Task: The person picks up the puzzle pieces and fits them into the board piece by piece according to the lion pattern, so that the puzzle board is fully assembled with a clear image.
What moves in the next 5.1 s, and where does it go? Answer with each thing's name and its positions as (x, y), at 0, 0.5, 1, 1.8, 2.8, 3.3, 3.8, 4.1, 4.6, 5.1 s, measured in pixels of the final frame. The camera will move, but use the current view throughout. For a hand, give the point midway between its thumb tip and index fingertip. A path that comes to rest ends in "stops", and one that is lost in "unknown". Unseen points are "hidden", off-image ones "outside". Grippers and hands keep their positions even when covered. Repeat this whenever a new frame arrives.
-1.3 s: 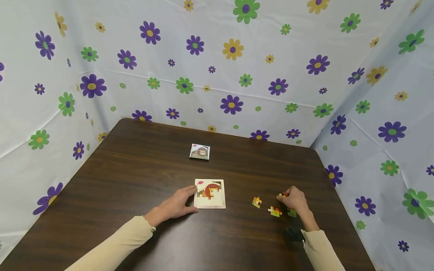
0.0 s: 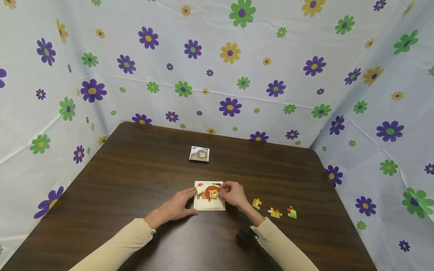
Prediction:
orange lion cub puzzle piece: (257, 203) (257, 203) (257, 203) (257, 203) (257, 203) (257, 203) (257, 203) (257, 202) (253, 197) (221, 195)
right hand: (219, 194) (219, 194) (216, 196) (216, 197) (214, 199) (232, 190) (262, 204) (259, 204) (253, 200) (219, 198)

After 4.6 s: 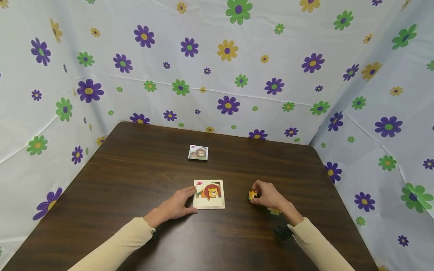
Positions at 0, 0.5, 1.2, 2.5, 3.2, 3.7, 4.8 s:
orange lion cub puzzle piece: (252, 195) (220, 193) (202, 201) stops
right hand: (252, 198) (218, 197) (200, 205) (198, 203) (198, 203) (201, 202) (278, 217)

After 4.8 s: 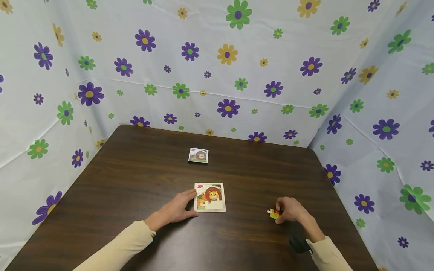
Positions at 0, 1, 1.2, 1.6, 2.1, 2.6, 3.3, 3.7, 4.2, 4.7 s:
orange and green puzzle piece with side tabs: (274, 214) (221, 192) (213, 197) (211, 203) stops
right hand: (278, 219) (221, 195) (213, 202) (211, 208) (209, 208) (206, 208) (207, 209) (209, 208) (210, 207) (213, 204)

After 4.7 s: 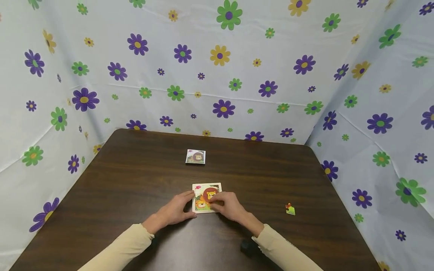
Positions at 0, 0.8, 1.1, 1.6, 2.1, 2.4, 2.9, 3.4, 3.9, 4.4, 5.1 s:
green and brown corner puzzle piece: (290, 209) (277, 206) (271, 205) (246, 195) (222, 200) (216, 202) (216, 204) stops

